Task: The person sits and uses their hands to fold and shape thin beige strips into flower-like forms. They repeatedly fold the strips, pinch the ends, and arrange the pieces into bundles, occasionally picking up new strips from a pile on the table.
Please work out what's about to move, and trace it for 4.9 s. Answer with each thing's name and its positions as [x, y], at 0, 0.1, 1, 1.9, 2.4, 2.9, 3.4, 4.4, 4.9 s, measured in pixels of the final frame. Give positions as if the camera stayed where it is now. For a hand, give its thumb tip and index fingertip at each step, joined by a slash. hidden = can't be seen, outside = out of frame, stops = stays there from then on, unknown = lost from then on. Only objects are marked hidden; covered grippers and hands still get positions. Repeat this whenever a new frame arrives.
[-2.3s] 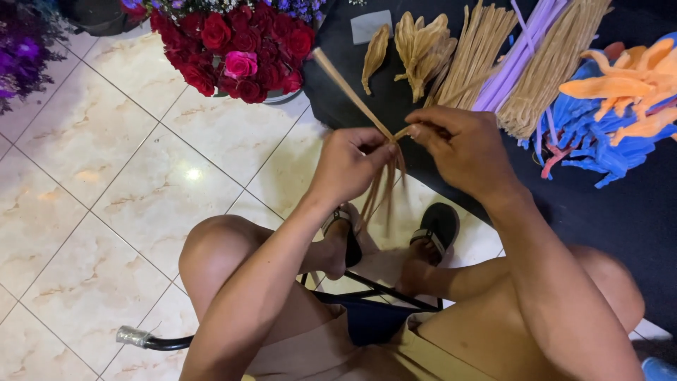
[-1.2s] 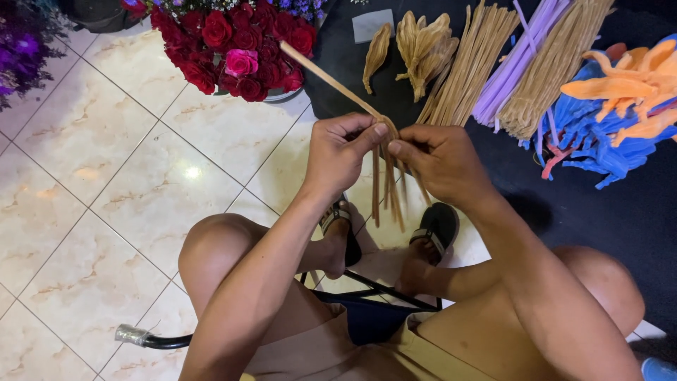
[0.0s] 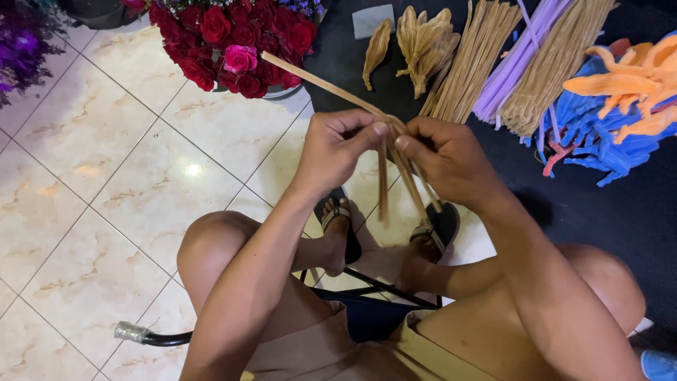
beige pipe cleaner bundle: [391, 138] [392, 136] [392, 138] [390, 139] [392, 141] [385, 141] [379, 143] [359, 124] [374, 117]
left hand: [390, 126]/[397, 129] [381, 127]/[394, 123] [385, 141]/[391, 133] [395, 128]/[390, 136] [386, 137]/[391, 136] [388, 115]/[386, 123] [371, 104]/[372, 109] [343, 88]/[350, 98] [327, 76]/[331, 55]
right hand: [399, 140]/[400, 156] [407, 136]/[408, 154] [402, 140]/[403, 159] [385, 151]/[389, 158] [404, 153]/[404, 162] [382, 145]/[382, 156] [373, 157]/[358, 156] [367, 161]/[361, 181] [390, 150]/[384, 171]

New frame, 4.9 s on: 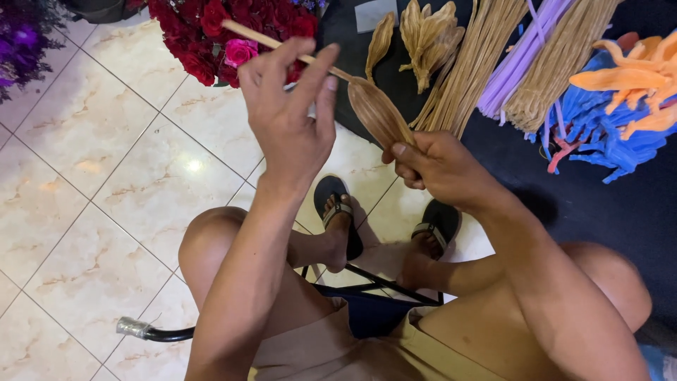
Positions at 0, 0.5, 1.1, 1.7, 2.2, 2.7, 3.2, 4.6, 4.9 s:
beige pipe cleaner bundle: [378, 111] [389, 103] [394, 104] [376, 120] [377, 109] [374, 103] [373, 110] [414, 145] [422, 148]
left hand: [330, 69]/[334, 48] [366, 101]/[372, 98] [385, 109]/[385, 106] [351, 89]/[355, 90] [336, 74]/[340, 72] [325, 72]/[334, 70] [326, 71]/[337, 78] [416, 154]/[422, 143] [412, 148]/[410, 154]
right hand: [393, 146]/[387, 167] [401, 134]/[402, 162] [391, 136]/[387, 165] [398, 142]/[408, 173] [409, 124]/[415, 156] [413, 124]/[414, 153] [413, 140]/[411, 164] [419, 145]/[418, 177] [436, 128]/[414, 159]

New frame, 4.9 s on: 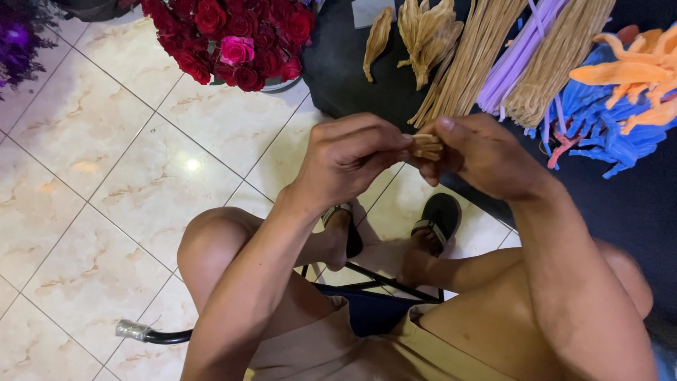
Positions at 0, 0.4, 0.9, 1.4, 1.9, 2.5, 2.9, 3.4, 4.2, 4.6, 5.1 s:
beige pipe cleaner bundle: [421, 146] [411, 139] [410, 134] [404, 126] [398, 114] [420, 169] [398, 113] [411, 132] [379, 158] [379, 167] [376, 172]
left hand: [411, 147]/[409, 153] [410, 141]/[415, 135] [398, 133]/[402, 132] [391, 126]/[397, 128] [381, 117]/[391, 118] [407, 165]/[412, 167] [384, 118]/[393, 122] [397, 136]/[401, 146] [393, 134]/[394, 120] [397, 136]/[398, 127] [391, 142]/[394, 129]
right hand: [435, 125]/[412, 157] [418, 135]/[417, 160] [430, 118]/[418, 140] [419, 121]/[419, 124] [409, 135]/[409, 146] [408, 148]/[412, 147] [397, 121]/[399, 127] [406, 132]/[408, 128] [451, 106]/[452, 113] [403, 132]/[407, 116] [396, 134]/[388, 138]

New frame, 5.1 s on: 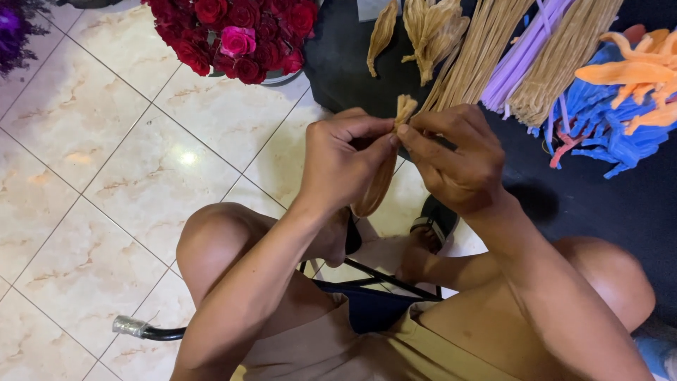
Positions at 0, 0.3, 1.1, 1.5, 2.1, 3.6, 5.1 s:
beige pipe cleaner bundle: [383, 169] [389, 168] [388, 161] [385, 166] [414, 145] [419, 139] [379, 171]
left hand: [399, 139]/[402, 126] [406, 135]/[407, 121] [393, 129]/[399, 108] [393, 137]/[412, 128] [410, 148]/[415, 149] [412, 137]/[419, 136] [405, 141]/[412, 151]
right hand: [405, 131]/[397, 135] [420, 122]/[419, 101] [415, 124]/[400, 124] [420, 123]/[426, 105] [426, 139]/[427, 141] [423, 162]/[431, 122] [427, 140]/[420, 135]

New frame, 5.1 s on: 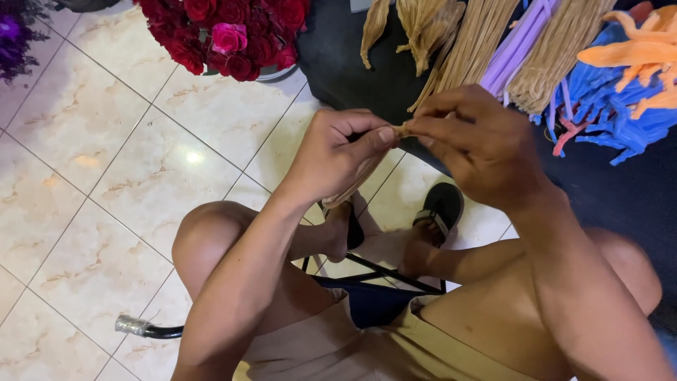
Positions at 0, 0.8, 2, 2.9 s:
beige pipe cleaner bundle: [368, 165] [402, 139] [411, 88] [438, 119]
left hand: [393, 133]/[401, 143] [395, 142]/[397, 149] [414, 138]/[415, 161] [420, 154]/[415, 180]
right hand: [416, 132]/[408, 127] [406, 141]/[408, 138] [396, 117]/[407, 128] [461, 62]/[448, 67]

